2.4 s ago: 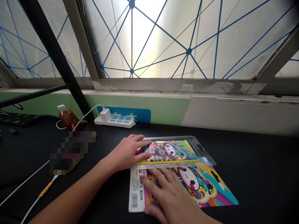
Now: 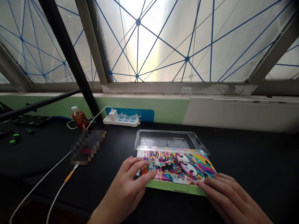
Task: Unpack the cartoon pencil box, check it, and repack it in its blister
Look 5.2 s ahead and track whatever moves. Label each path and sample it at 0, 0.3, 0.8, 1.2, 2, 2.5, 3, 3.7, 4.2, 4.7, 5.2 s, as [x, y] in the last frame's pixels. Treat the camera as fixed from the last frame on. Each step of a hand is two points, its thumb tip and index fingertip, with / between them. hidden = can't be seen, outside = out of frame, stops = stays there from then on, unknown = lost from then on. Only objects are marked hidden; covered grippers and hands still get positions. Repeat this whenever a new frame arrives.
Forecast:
colorful cartoon pencil box: [177, 175] [177, 183] [184, 188] [184, 188] [183, 183] [177, 184] [178, 183] [179, 178] [180, 177] [180, 173] [166, 139]
left hand: [138, 180]/[155, 172] [144, 194]/[146, 161] [142, 197]/[143, 155] [147, 193]/[148, 165] [148, 187]/[147, 161] [148, 204]/[144, 152] [151, 208]/[142, 149] [146, 188]/[148, 156] [145, 189]/[146, 159] [145, 183]/[143, 153] [145, 141]/[141, 129]
right hand: [211, 193]/[196, 186] [203, 201]/[196, 179] [223, 175]/[210, 172] [226, 202]/[212, 176] [218, 186]/[211, 171] [176, 173]/[172, 164] [177, 165]/[171, 164] [208, 207]/[199, 202] [217, 203]/[221, 173] unknown

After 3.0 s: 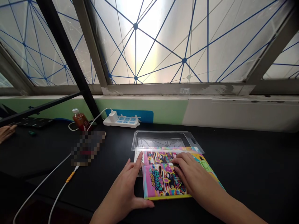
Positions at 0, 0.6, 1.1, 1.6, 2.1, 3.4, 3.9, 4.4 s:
colorful cartoon pencil box: [177, 182] [178, 178] [179, 177] [178, 173] [165, 139] [165, 141] [157, 139] [155, 145]
clear plastic blister tray: [166, 142] [166, 142] [166, 142] [166, 142] [166, 142] [167, 141] [159, 138] [155, 143]
printed cartoon backing card: [169, 159] [169, 159] [169, 159] [169, 159] [169, 159] [170, 163] [175, 172] [198, 171]
left hand: [151, 208]/[141, 150] [145, 188]/[147, 157] [144, 189]/[146, 159] [144, 182]/[142, 154] [144, 141]/[140, 130] [163, 145]/[158, 132] [152, 139]/[150, 133] [154, 140]/[149, 137]
right hand: [176, 165]/[170, 164] [206, 206]/[196, 201] [216, 202]/[220, 172] unknown

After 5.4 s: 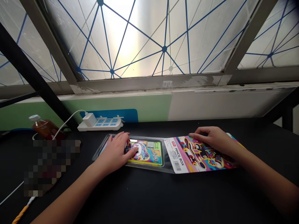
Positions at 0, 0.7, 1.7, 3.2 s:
colorful cartoon pencil box: [138, 152] [146, 158] hidden hidden
clear plastic blister tray: [139, 154] [145, 163] hidden hidden
printed cartoon backing card: [206, 153] [189, 159] [140, 162] [132, 169]
left hand: [136, 146]/[131, 143] [128, 135]/[130, 134] [112, 127]/[117, 130] [126, 156]/[132, 144]
right hand: [187, 134]/[195, 141] [177, 139]/[182, 147] [142, 147]/[142, 135] [155, 148]/[150, 141]

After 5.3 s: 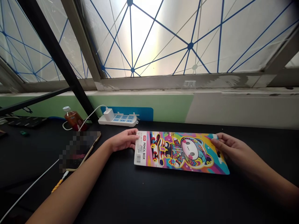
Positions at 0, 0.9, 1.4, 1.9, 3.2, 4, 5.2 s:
colorful cartoon pencil box: hidden [173, 136] [174, 150] [175, 153] [176, 145] [176, 153] [149, 146]
clear plastic blister tray: hidden [176, 137] [178, 154] [178, 156] [179, 145] [178, 153] [145, 149]
printed cartoon backing card: [180, 151] [179, 144] [180, 165] [180, 168] [180, 134] [179, 147] [191, 145]
left hand: [141, 137]/[138, 137] [138, 123]/[134, 133] [144, 155]/[150, 135] [151, 167]/[158, 139] [152, 138]/[138, 115] [148, 139]/[155, 138] [154, 163]/[156, 134]
right hand: [208, 144]/[213, 144] [218, 149]/[223, 152] [213, 178]/[210, 160] [203, 169]/[195, 143] [205, 152]/[211, 127] [211, 164]/[204, 147] [204, 163]/[196, 148]

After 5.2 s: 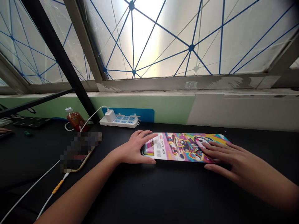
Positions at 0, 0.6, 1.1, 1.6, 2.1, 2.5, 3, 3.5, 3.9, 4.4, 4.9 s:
colorful cartoon pencil box: [149, 148] [158, 145] [164, 148] [162, 147] [165, 145] [165, 145] [164, 140] [168, 145] stops
clear plastic blister tray: [146, 151] [152, 139] [162, 149] [165, 148] [168, 145] [168, 145] [167, 139] [173, 146] stops
printed cartoon backing card: [192, 147] [206, 148] [211, 149] [223, 151] [249, 144] [250, 143] [208, 179] [179, 185] [182, 181] stops
left hand: [154, 165]/[157, 135] [166, 171]/[159, 144] [168, 162]/[161, 141] [159, 154]/[158, 142] [156, 150]/[158, 138] [155, 149]/[157, 139] [152, 147]/[158, 138] [149, 143]/[153, 138] [149, 143]/[153, 139] [150, 143]/[153, 139] [145, 143]/[155, 143]
right hand: [206, 165]/[197, 150] [183, 167]/[178, 150] [181, 168]/[174, 148] [203, 154]/[186, 145] [230, 149]/[201, 142] [233, 145]/[208, 140] [204, 195]/[177, 175] [151, 203]/[142, 177] [151, 198]/[145, 174] [152, 197]/[147, 175] [150, 202]/[150, 171]

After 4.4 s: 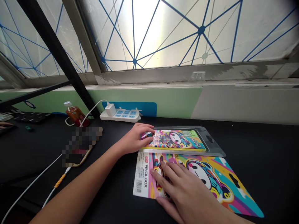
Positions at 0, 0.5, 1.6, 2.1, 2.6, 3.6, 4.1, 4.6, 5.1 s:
colorful cartoon pencil box: [172, 140] [172, 140] [172, 139] [175, 136] [185, 178] [186, 174] [196, 182] [186, 177] [182, 177]
printed cartoon backing card: [192, 180] [189, 180] [188, 171] stops
left hand: [153, 138]/[156, 134] [148, 138]/[158, 138] [152, 160]/[159, 133] [148, 136]/[153, 128] [146, 187]/[156, 162] [153, 190]/[148, 154] [157, 202]/[155, 157] [154, 195]/[152, 151] [156, 199]/[149, 141]
right hand: [155, 193]/[150, 171] [154, 197]/[153, 167] [184, 146]/[185, 132] [197, 148]/[196, 139] [234, 204]/[211, 192] [230, 194]/[214, 170] [227, 176]/[220, 167] [204, 172]/[198, 161] [181, 158]/[178, 158]

